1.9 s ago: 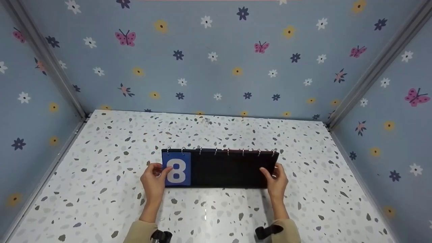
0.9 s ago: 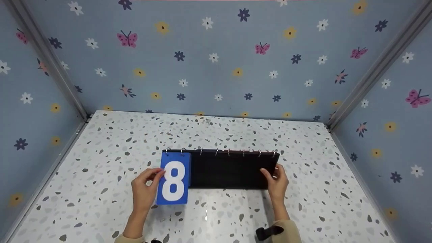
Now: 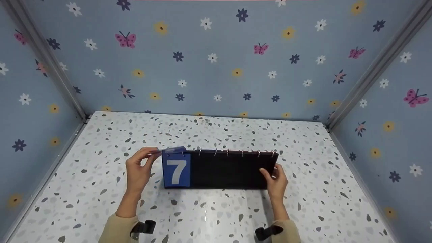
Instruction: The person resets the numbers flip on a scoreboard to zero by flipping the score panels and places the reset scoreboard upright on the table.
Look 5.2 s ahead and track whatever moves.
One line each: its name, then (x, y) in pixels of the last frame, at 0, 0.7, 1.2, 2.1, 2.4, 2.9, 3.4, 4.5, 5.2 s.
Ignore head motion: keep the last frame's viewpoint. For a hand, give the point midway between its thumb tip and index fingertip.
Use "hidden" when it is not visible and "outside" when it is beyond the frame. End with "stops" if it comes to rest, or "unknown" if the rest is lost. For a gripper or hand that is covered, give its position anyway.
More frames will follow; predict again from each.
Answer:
blue number 8 card: (173, 150) (176, 127) (178, 146) hidden hidden hidden hidden hidden hidden
blue number 7 card: (177, 171) (177, 171) (177, 171) (177, 171) (177, 171) (176, 170) (176, 171) (171, 168) (172, 136)
left hand: (154, 150) (160, 127) (159, 130) (160, 159) (164, 164) (163, 165) (161, 165) (155, 161) (154, 137)

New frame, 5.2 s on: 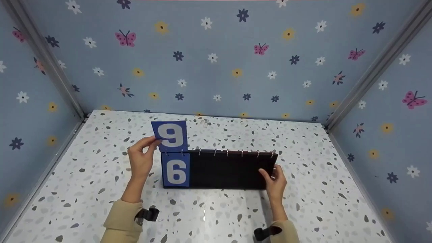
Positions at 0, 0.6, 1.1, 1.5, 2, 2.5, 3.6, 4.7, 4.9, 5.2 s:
blue number 7 card: (171, 136) (175, 127) (176, 135) hidden hidden hidden hidden hidden hidden hidden
blue number 6 card: (176, 170) (176, 170) (176, 170) (176, 170) (176, 170) (176, 170) (173, 176) (170, 158) (173, 147) (176, 134)
left hand: (154, 137) (158, 126) (161, 130) (156, 140) (162, 161) (164, 166) (159, 170) (155, 154) (156, 144) (160, 131)

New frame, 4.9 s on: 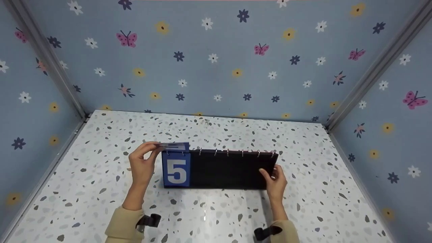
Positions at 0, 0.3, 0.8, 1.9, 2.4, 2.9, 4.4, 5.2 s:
blue number 6 card: (173, 146) (177, 134) (177, 127) hidden hidden hidden hidden hidden
blue number 5 card: (176, 169) (176, 169) (176, 169) (176, 169) (176, 169) (177, 169) (177, 177) (174, 148)
left hand: (157, 144) (161, 131) (162, 125) (159, 147) (163, 159) (164, 164) (158, 170) (155, 147)

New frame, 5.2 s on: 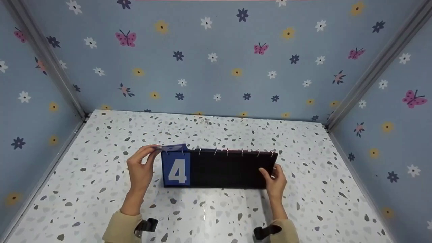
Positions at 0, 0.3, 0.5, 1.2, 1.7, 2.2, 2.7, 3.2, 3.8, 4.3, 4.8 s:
blue number 5 card: (173, 148) (175, 136) (178, 132) (177, 131) hidden hidden hidden hidden hidden hidden hidden
blue number 4 card: (177, 169) (177, 169) (177, 169) (177, 169) (177, 169) (177, 169) (177, 169) (177, 169) (176, 171) (174, 176) (171, 176)
left hand: (154, 146) (158, 136) (161, 129) (162, 127) (159, 135) (156, 150) (163, 164) (163, 164) (163, 166) (160, 169) (152, 165)

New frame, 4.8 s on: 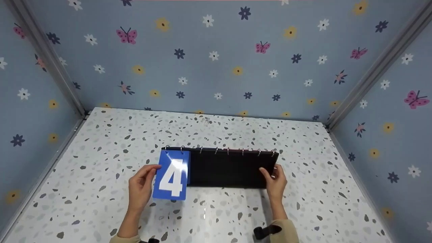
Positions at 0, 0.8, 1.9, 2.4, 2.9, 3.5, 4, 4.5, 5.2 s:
blue number 4 card: (171, 175) (172, 142) (178, 129) hidden hidden hidden hidden hidden hidden
blue number 3 card: hidden (177, 168) (177, 168) (177, 168) (177, 168) (177, 168) (176, 169) (175, 174) (174, 176)
left hand: (153, 164) (154, 142) (158, 124) (156, 136) (159, 156) (164, 162) (164, 163) (160, 165) (157, 164)

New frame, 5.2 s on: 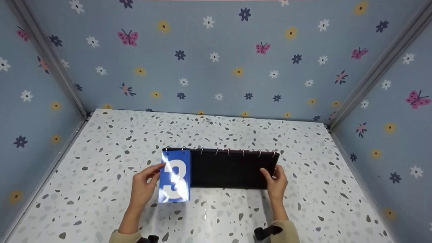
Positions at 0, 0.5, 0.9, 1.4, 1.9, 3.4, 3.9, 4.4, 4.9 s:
blue number 3 card: (175, 177) (170, 160) (171, 141) (176, 127) (177, 129) hidden hidden hidden hidden
left hand: (158, 165) (156, 155) (156, 144) (160, 129) (161, 128) (166, 162) (165, 163) (164, 165) (160, 167)

